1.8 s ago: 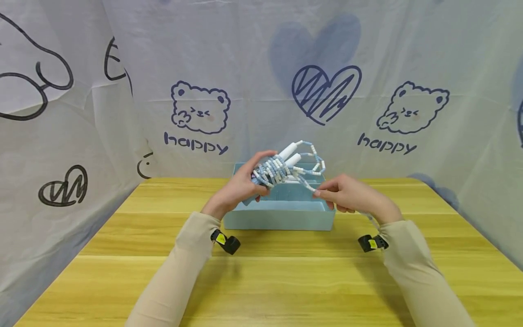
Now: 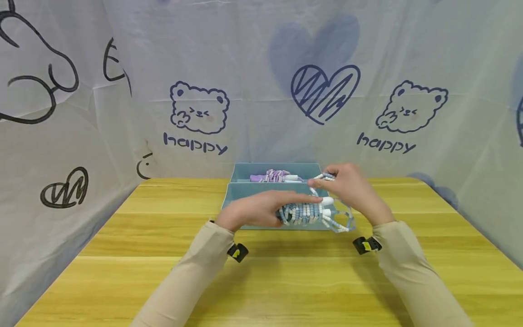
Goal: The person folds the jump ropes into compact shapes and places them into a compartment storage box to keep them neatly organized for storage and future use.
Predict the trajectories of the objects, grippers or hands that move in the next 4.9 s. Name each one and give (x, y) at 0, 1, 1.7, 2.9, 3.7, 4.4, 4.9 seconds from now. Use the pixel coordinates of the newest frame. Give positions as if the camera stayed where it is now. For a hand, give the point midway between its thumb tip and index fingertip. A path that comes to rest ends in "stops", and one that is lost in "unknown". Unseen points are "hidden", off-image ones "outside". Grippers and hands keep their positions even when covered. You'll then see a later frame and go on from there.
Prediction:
blue and white beaded jump rope: (302, 213) (281, 183) (288, 187) (276, 172) (262, 156) (271, 152) (268, 152)
left hand: (295, 205) (279, 185) (283, 186) (274, 173) (256, 152) (263, 150) (264, 151)
right hand: (314, 184) (326, 180) (322, 166) (308, 173) (270, 192) (280, 192) (280, 185)

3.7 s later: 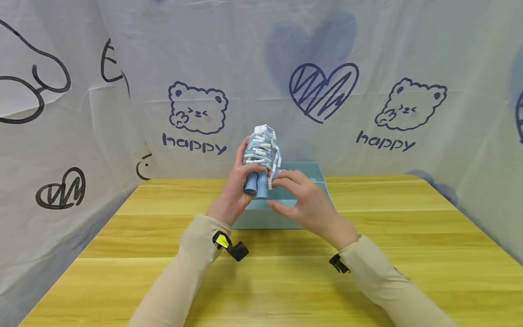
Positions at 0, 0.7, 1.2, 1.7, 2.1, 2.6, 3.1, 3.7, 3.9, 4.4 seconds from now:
blue and white beaded jump rope: (261, 156) (270, 152) (267, 152) (267, 158) (263, 166) (261, 183) (270, 184) (275, 188) (281, 200) (279, 203)
left hand: (255, 152) (262, 150) (263, 150) (265, 158) (259, 166) (256, 184) (265, 184) (270, 188) (274, 197) (268, 201)
right hand: (269, 192) (279, 191) (279, 185) (268, 196) (302, 172) (304, 175) unknown

